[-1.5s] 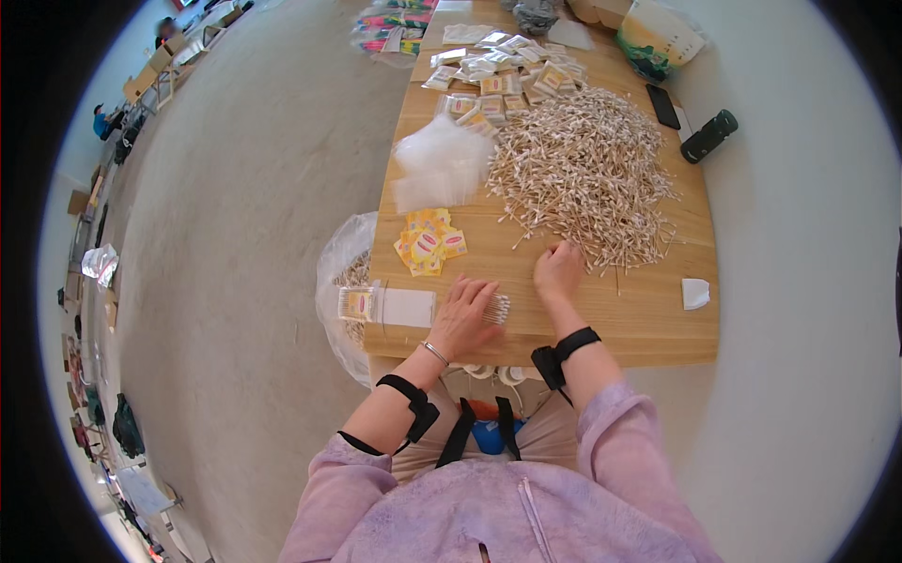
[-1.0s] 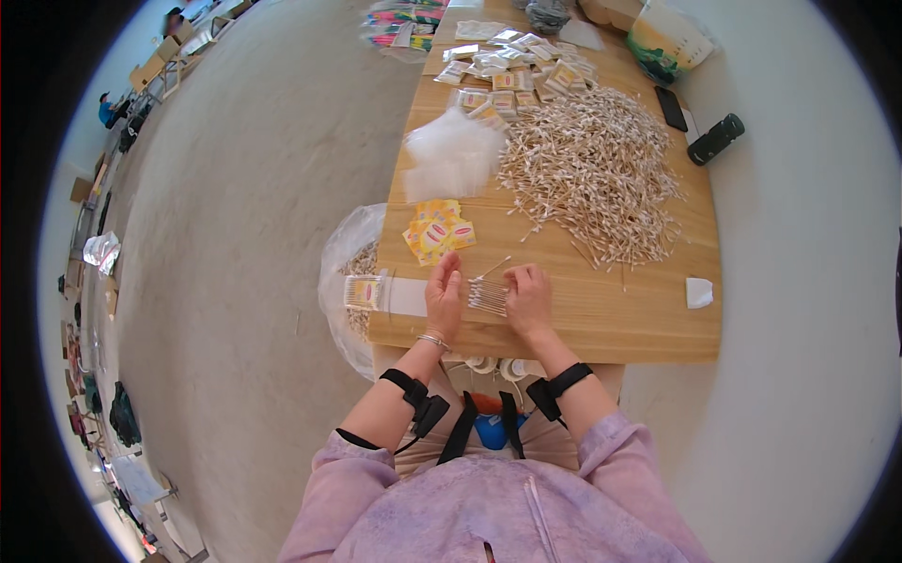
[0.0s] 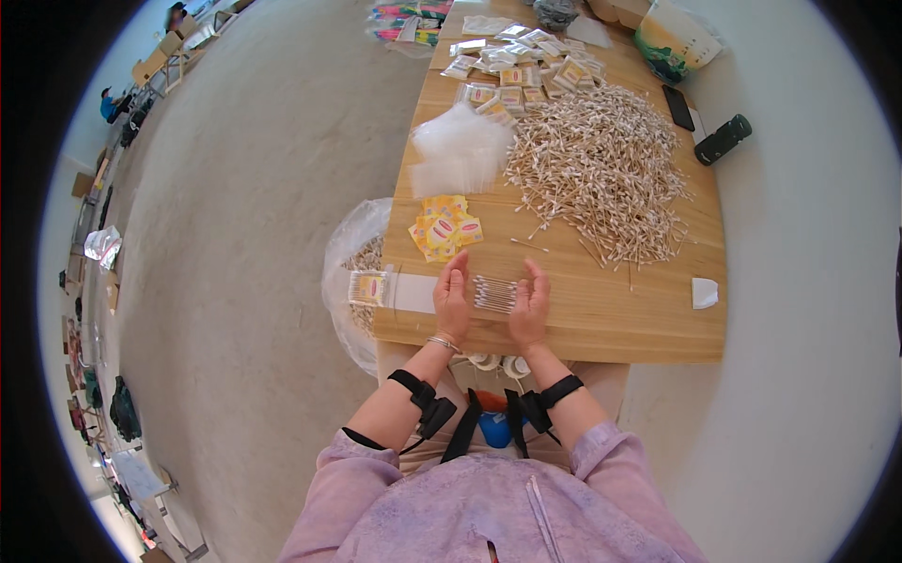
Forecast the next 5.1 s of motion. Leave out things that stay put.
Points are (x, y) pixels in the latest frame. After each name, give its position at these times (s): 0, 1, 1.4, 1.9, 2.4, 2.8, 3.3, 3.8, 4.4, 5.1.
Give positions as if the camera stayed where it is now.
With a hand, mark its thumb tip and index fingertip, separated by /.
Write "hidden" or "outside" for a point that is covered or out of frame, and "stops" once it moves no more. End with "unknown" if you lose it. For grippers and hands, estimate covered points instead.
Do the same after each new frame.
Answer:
left hand: (458, 269)/(463, 253) (459, 267)/(470, 251) (454, 265)/(468, 250) (456, 265)/(470, 251) (487, 345)/(484, 307) (494, 346)/(484, 306) (500, 347)/(484, 299) (502, 340)/(484, 293) (504, 334)/(483, 286) (501, 326)/(481, 283)
right hand: (517, 282)/(520, 262) (510, 275)/(507, 257) (489, 308)/(513, 269) (468, 329)/(500, 275) (477, 328)/(500, 275) (477, 325)/(500, 274) (480, 318)/(498, 274) unknown

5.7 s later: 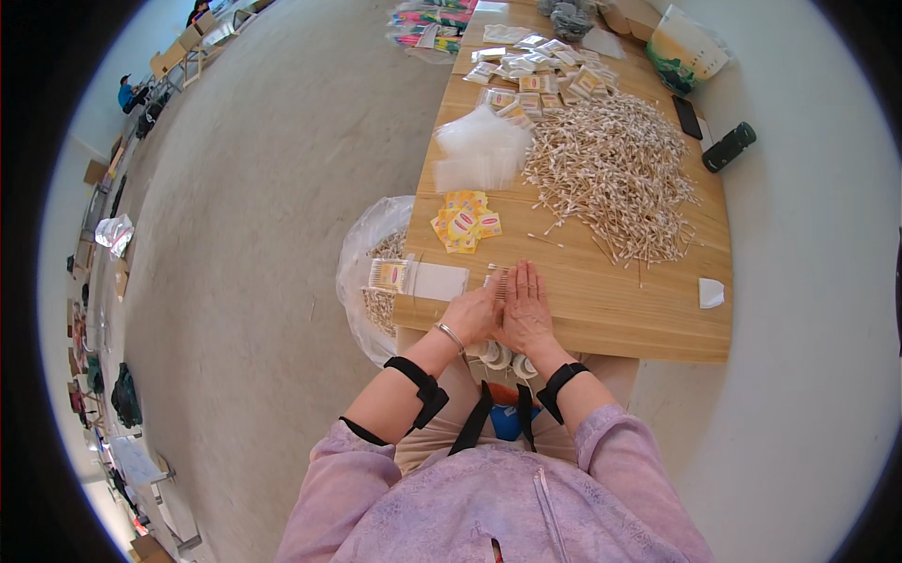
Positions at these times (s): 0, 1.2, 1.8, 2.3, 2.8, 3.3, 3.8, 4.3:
bunch of cotton swabs: (500, 283) (488, 294) (444, 282) (431, 284) (426, 283) (422, 282) (417, 281) hidden
left hand: (504, 313)/(495, 268) (476, 273)/(479, 260) (424, 257)/(436, 246) (409, 267)/(424, 254) (384, 261)/(380, 243) (384, 266)/(396, 259) (371, 255)/(385, 248) (377, 254)/(397, 248)
right hand: (494, 314)/(517, 267) (473, 326)/(502, 277) (432, 304)/(456, 270) (423, 313)/(444, 271) (417, 312)/(444, 269) unknown

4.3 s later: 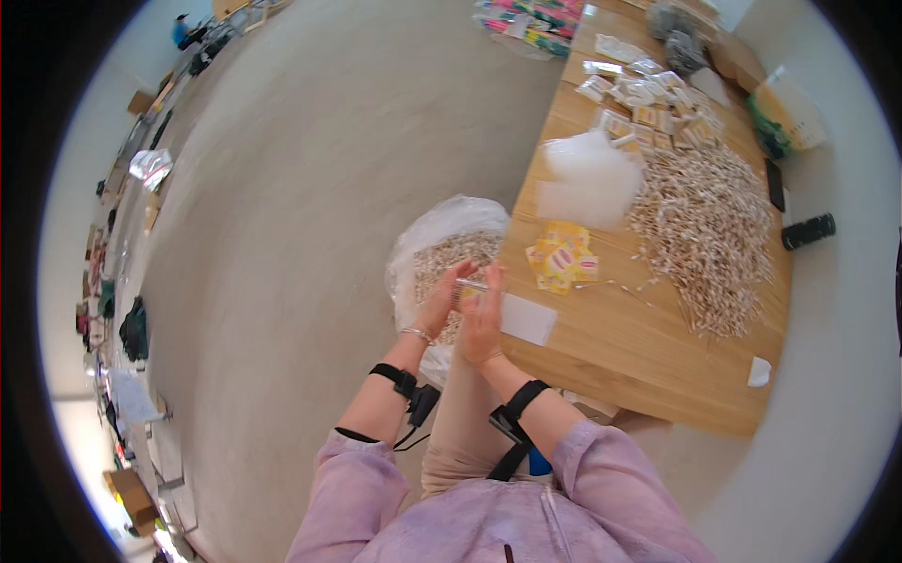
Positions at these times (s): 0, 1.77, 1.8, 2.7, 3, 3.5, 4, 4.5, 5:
bunch of cotton swabs: hidden (616, 309) (617, 308) (636, 311) (620, 331) (614, 329) (621, 331) (623, 333) (603, 324)
left hand: (453, 267)/(472, 260) (594, 322)/(604, 318) (594, 321)/(604, 317) (623, 339)/(627, 331) (607, 344)/(610, 332) (603, 344)/(609, 336) (613, 293)/(615, 277) (612, 341)/(620, 318) (594, 325)/(601, 300)
right hand: (470, 297)/(493, 267) (620, 321)/(627, 309) (619, 322)/(626, 310) (641, 319)/(645, 311) (644, 327)/(645, 321) (622, 337)/(621, 333) (634, 344)/(635, 340) (643, 341)/(647, 332) (613, 331)/(634, 308)

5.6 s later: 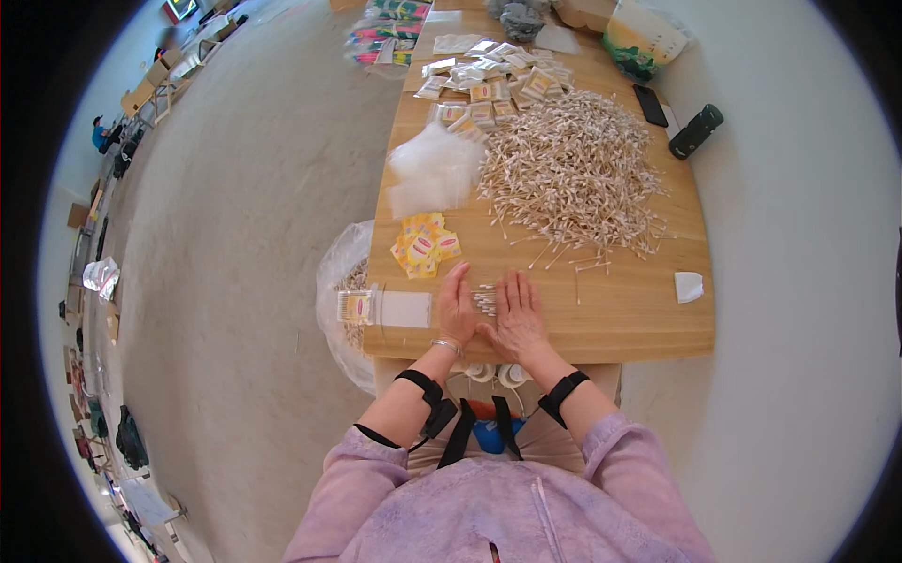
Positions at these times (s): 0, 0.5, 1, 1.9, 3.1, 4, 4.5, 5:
left hand: (462, 282)/(465, 265) (465, 280)/(466, 263) (460, 277)/(462, 263) (453, 281)/(463, 265) (447, 280)/(458, 265) (447, 277)/(462, 264) (447, 279)/(457, 267) (481, 352)/(474, 315)
right hand: (481, 322)/(502, 276) (524, 284)/(515, 265) (526, 288)/(521, 268) (476, 315)/(491, 279) (497, 289)/(507, 264) (476, 325)/(495, 280) (463, 337)/(487, 288) (469, 337)/(490, 285)

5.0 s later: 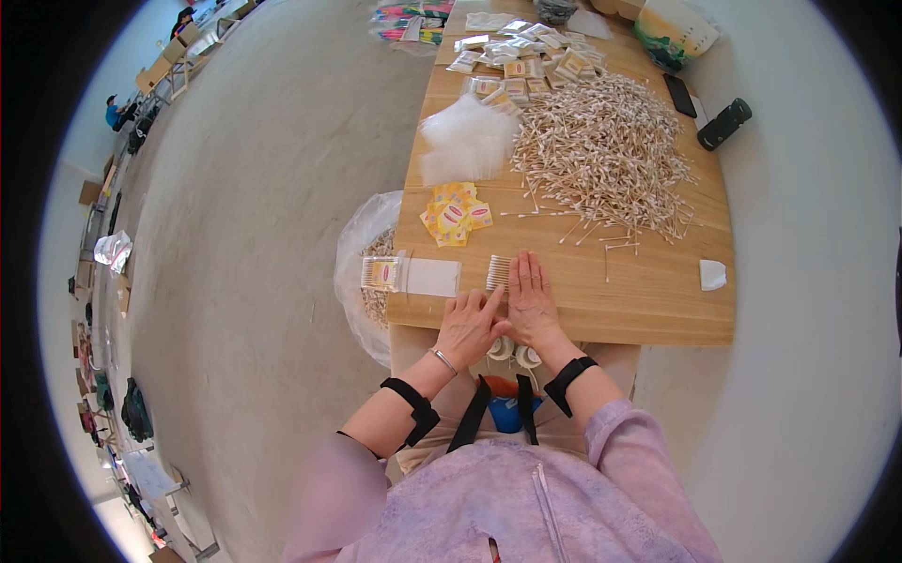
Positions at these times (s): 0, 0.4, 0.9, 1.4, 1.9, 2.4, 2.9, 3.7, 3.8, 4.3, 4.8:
bunch of cotton swabs: (502, 273) (503, 273) (503, 271) (502, 270) (502, 271) (503, 272) (502, 274) (504, 278) (503, 277) (495, 281) (448, 280)
left hand: (507, 326)/(502, 288) (509, 325)/(502, 284) (514, 322)/(502, 279) (515, 319)/(502, 275) (514, 313)/(501, 271) (507, 304)/(500, 266) (502, 303)/(500, 260) (499, 296)/(499, 263) (496, 290)/(496, 263) (476, 259)/(482, 243) (426, 258)/(436, 245)

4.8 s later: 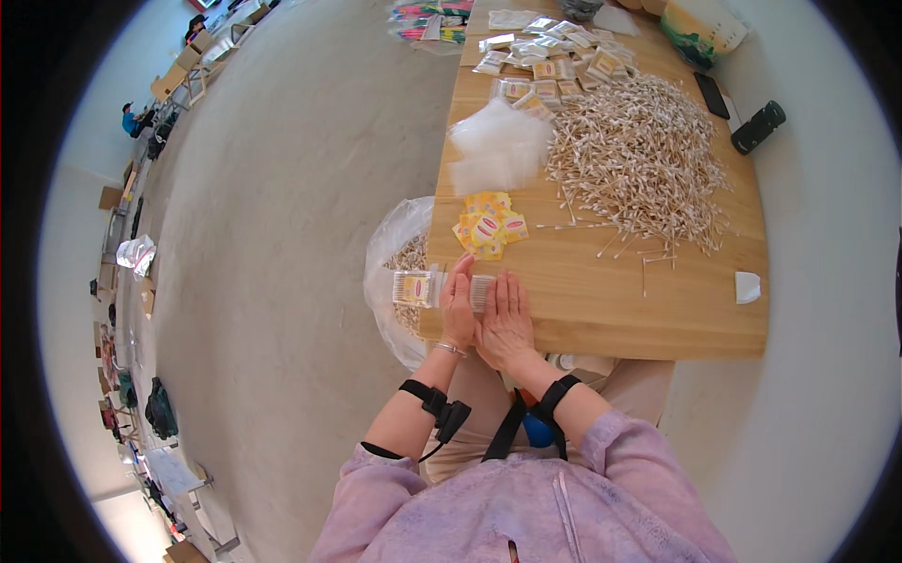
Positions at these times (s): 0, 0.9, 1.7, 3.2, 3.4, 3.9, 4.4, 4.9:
left hand: (459, 272)/(470, 257) (449, 265)/(460, 252) (413, 275)/(422, 266) (404, 267)/(421, 257) (397, 280)/(408, 275) (423, 288)/(428, 294) (426, 279)/(428, 277) (424, 295)/(428, 296)

